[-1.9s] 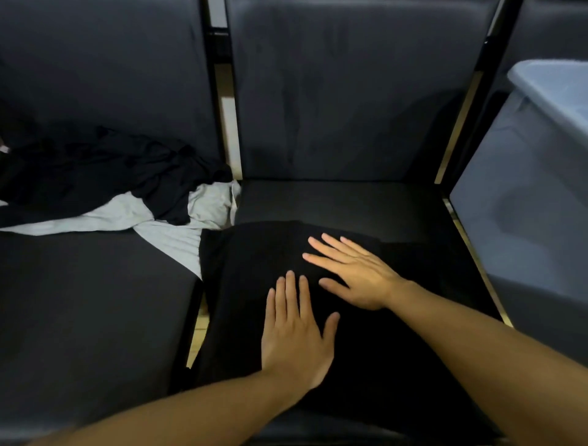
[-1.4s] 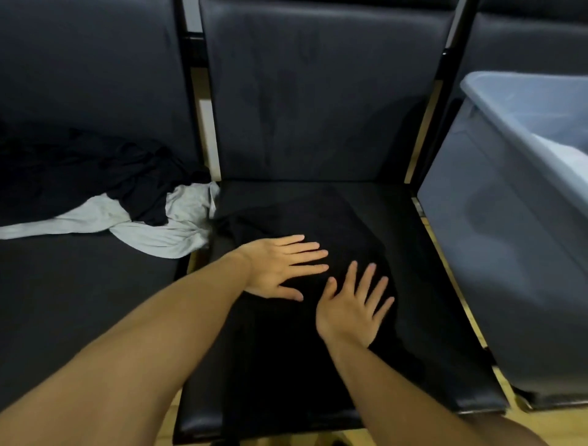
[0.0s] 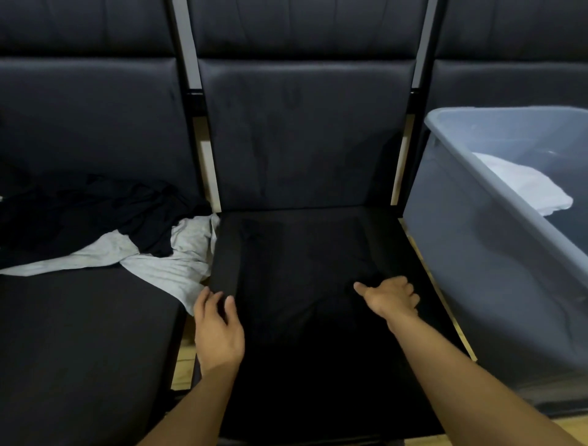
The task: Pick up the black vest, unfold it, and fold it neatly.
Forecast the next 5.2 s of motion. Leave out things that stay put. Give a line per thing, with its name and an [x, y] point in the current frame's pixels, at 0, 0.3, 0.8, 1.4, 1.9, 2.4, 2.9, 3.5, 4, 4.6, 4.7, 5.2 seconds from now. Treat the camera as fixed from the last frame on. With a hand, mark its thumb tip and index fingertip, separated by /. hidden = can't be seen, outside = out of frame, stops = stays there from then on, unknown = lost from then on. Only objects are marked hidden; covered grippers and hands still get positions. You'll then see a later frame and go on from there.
black vest: [312, 322] [313, 321] [303, 318] [308, 319] [301, 312] [303, 288] [303, 326] [299, 328] [295, 326] [295, 316] [294, 312] [294, 295]
left hand: [227, 296]/[217, 290] [257, 290]/[234, 294] [252, 295]/[240, 295] [266, 299]/[244, 284] [251, 265]/[253, 257] [216, 226]/[220, 211] [239, 276]/[228, 265] [275, 337]/[275, 312] [274, 307]/[230, 298] [260, 283]/[244, 282] [258, 277]/[241, 277] [257, 267]/[250, 263]
right hand: [355, 280]/[400, 280] [348, 293]/[384, 286] [352, 296]/[361, 294] [345, 300]/[372, 259] [354, 268]/[354, 257] [391, 220]/[393, 202] [362, 283]/[371, 267] [316, 325]/[324, 300] [317, 303]/[345, 303] [319, 280]/[322, 289] [317, 276]/[319, 289] [305, 272]/[325, 236]

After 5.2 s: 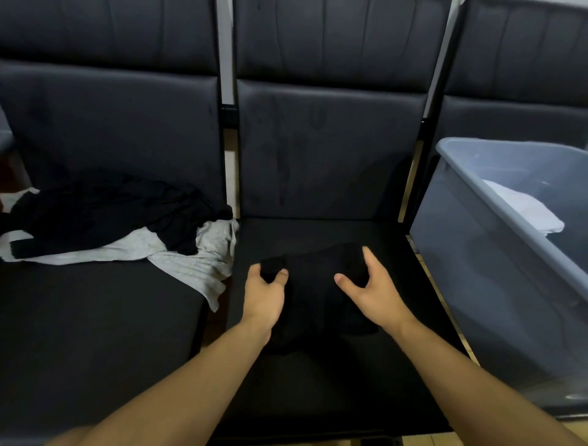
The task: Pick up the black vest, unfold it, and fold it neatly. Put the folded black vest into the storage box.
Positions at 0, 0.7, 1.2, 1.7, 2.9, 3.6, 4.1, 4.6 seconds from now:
black vest: [317, 294] [328, 316] [318, 312] [322, 320] outside outside outside hidden
left hand: [283, 267]/[276, 263] [316, 305]/[306, 276] [317, 330]/[316, 295] [304, 304]/[278, 302] [585, 136]/[587, 128] [584, 264]/[570, 255] outside [274, 232]/[279, 237]
right hand: [331, 273]/[346, 243] [347, 298]/[367, 265] [326, 315]/[327, 288] [341, 303]/[360, 307] outside outside outside [322, 242]/[313, 242]

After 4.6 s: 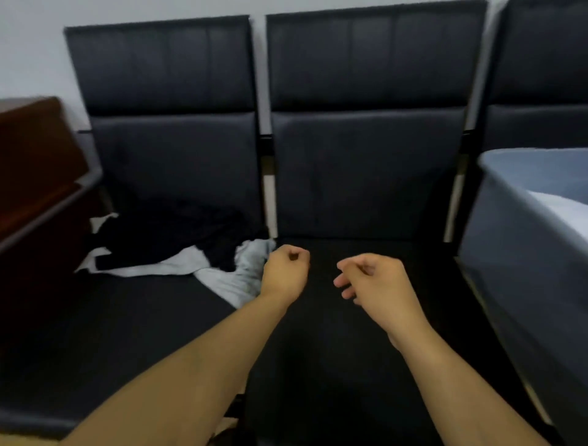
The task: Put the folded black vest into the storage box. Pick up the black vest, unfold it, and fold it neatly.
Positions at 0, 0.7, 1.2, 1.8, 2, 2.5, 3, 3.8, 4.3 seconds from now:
black vest: [188, 235] [186, 223] [203, 233] [296, 310] [328, 301] [362, 294] [364, 300] [360, 314] [331, 281]
crumpled black garment: hidden hidden hidden [188, 299] [183, 302] [147, 359] stops
left hand: [304, 252]/[308, 257] [223, 247]/[223, 250] [293, 264]/[295, 268] [285, 336]/[282, 322] [224, 311]/[216, 290] [320, 334]/[321, 320] [366, 341]/[368, 337] [239, 249]/[242, 249] [226, 230]/[229, 232]
right hand: [345, 263]/[336, 263] [321, 278]/[316, 278] [323, 264]/[318, 279] [381, 318]/[376, 308] [443, 310]/[438, 288] [427, 281]/[438, 286] [455, 277]/[453, 259] [467, 302]/[462, 307] [479, 259]/[478, 246]

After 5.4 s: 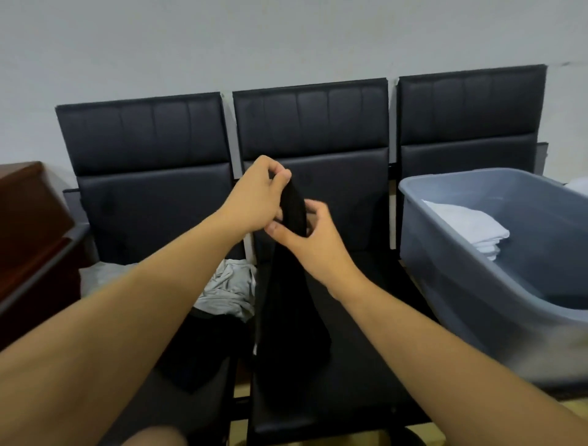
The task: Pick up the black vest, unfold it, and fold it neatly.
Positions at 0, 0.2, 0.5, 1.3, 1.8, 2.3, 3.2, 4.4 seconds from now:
black vest: [292, 299] [312, 285] [322, 244] [306, 247] [291, 247] [301, 272] [304, 284] [304, 249]
left hand: [287, 168]/[285, 176] [274, 138]/[279, 135] [250, 94]/[268, 84] [207, 141]/[208, 145] [190, 148]/[193, 155] [291, 155]/[291, 162] [308, 147]/[319, 159] [228, 115]/[242, 112]
right hand: [266, 226]/[292, 204] [289, 216]/[317, 183] [339, 217]/[334, 213] [379, 181]/[404, 198] [378, 154]/[390, 167] [366, 148]/[344, 150] [351, 260]/[351, 312] [404, 168]/[404, 139]

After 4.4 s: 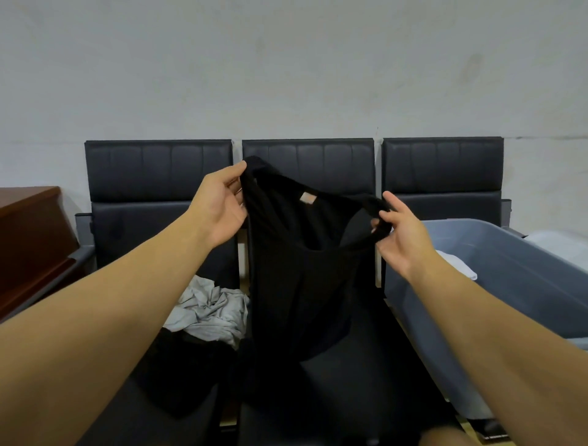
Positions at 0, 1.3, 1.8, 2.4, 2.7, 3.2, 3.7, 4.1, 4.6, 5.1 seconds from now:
black vest: [299, 276] [324, 217] [315, 272] [309, 362] [308, 368] [313, 361] [312, 375] [313, 374] [312, 375] [326, 373]
left hand: [248, 168]/[258, 166] [336, 21]/outside [304, 177]/[286, 142] [288, 316]/[293, 307] [298, 352]/[299, 336] [281, 324]/[270, 309] [276, 326]/[267, 317] [267, 390]/[246, 376] [250, 400]/[242, 417] [244, 373]/[248, 366]
right hand: [381, 215]/[382, 192] [385, 17]/outside [338, 179]/[338, 136] [332, 312]/[327, 308] [319, 340]/[322, 326] [343, 326]/[345, 311] [349, 323]/[354, 311] [376, 392]/[395, 394] [383, 384]/[392, 397] [427, 352]/[419, 348]

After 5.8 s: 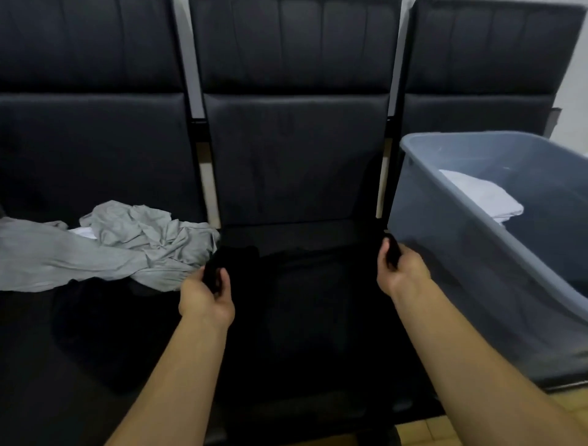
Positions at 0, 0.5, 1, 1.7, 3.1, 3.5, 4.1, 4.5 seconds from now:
black vest: [308, 317] [305, 308] [303, 306] [298, 323] [288, 306] [294, 332] stops
left hand: [208, 267]/[214, 263] [233, 254]/[214, 249] [303, 323]/[277, 298] [245, 305]/[214, 295] [224, 259]/[215, 228] [245, 301]/[242, 283] [267, 328]/[267, 304] [276, 318]/[238, 313]
right hand: [392, 239]/[385, 238] [372, 248]/[378, 246] [330, 280]/[329, 260] [330, 287]/[367, 273] [322, 256]/[327, 240] [325, 298]/[353, 271] [311, 326]/[317, 324] [311, 323]/[335, 321]

